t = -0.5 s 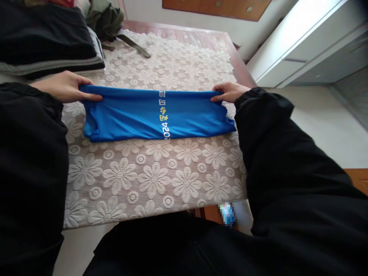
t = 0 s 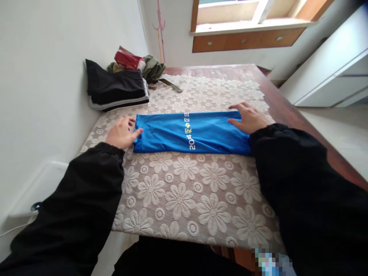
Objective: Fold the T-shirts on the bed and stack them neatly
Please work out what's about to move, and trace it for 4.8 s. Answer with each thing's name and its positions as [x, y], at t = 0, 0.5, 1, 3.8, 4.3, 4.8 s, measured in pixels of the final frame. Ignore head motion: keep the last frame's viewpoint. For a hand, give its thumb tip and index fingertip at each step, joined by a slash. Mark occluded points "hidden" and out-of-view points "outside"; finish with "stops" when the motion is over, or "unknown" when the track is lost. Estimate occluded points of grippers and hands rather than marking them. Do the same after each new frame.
blue marathon T-shirt: [190, 133] [190, 133] [190, 137] [196, 203] [198, 213] [198, 178]
left hand: [141, 130]/[135, 123] [139, 135]/[132, 135] [138, 145]/[130, 141] [52, 248]/[76, 242] unknown
right hand: [227, 121]/[226, 110] [239, 127]/[245, 131] [246, 140]/[255, 144] unknown

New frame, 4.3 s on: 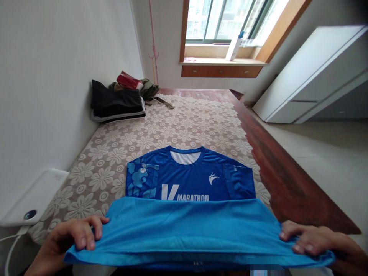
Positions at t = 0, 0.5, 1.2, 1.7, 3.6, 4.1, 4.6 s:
blue marathon T-shirt: [191, 211] [190, 175] [187, 164] [189, 165] hidden hidden [190, 206]
right hand: [318, 257]/[310, 254] [248, 151]/[249, 145] [229, 145]/[230, 144] [270, 175]/[264, 178] unknown

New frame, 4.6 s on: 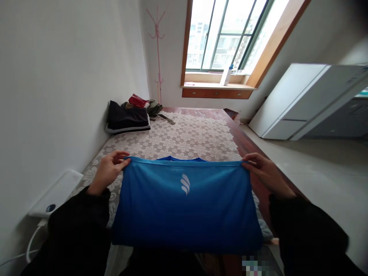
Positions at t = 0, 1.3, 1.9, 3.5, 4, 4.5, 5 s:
blue marathon T-shirt: [186, 202] [182, 197] [182, 197] [186, 201] [185, 177] stops
left hand: [135, 159]/[128, 157] [120, 238]/[115, 239] [116, 240]/[111, 246] [101, 208]/[104, 206] [140, 156]/[137, 157] [143, 158]/[142, 155] [145, 156]/[142, 156]
right hand: [240, 164]/[244, 162] [239, 259]/[244, 260] [245, 255]/[245, 253] [283, 210]/[292, 228] [228, 167]/[228, 166] [226, 170]/[225, 160] [226, 163]/[231, 162]

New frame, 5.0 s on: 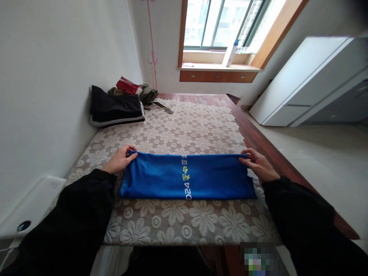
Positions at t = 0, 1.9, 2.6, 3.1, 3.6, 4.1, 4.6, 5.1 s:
blue marathon T-shirt: [187, 176] hidden [157, 191] [139, 177] [147, 185] [176, 184] [173, 183] [170, 171]
right hand: [234, 159]/[239, 157] [112, 202]/[91, 205] [137, 180]/[127, 184] [107, 151]/[97, 153] [172, 156]/[167, 159] [194, 172]/[191, 163] [189, 181]/[190, 173] [190, 182]/[186, 172]

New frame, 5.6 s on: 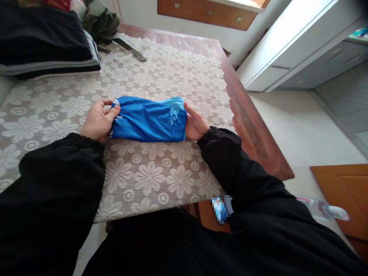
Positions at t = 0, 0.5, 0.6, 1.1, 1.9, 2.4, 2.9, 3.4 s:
blue marathon T-shirt: [149, 120] [152, 119] [152, 120] [149, 114] [200, 70] [215, 70] stops
black T-shirt with chest print: [40, 37] [40, 37] [40, 37] [40, 37] [40, 37] [40, 37] [40, 37] [34, 32]
left hand: [119, 105]/[115, 101] [129, 131]/[128, 110] [130, 131]/[128, 112] [129, 127]/[121, 98] [123, 112]/[121, 106] [123, 113]/[120, 105] [124, 113]/[124, 106] [118, 110]/[119, 110]
right hand: [182, 100]/[167, 101] [176, 121]/[172, 97] [177, 123]/[171, 111] [181, 124]/[170, 99] [216, 71]/[211, 64] [230, 64]/[236, 55] [199, 39]/[197, 41] [76, 47]/[84, 47]

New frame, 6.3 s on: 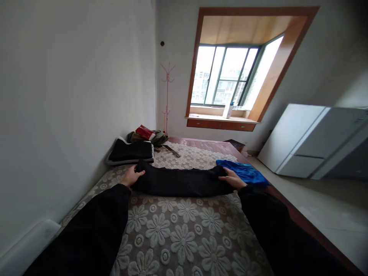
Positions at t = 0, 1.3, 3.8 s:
black T-shirt with chest print: [181, 182] [184, 178] [184, 257]
left hand: [144, 161]/[142, 163] [132, 159]/[130, 164] outside
right hand: [217, 176]/[220, 171] [241, 172]/[243, 182] outside

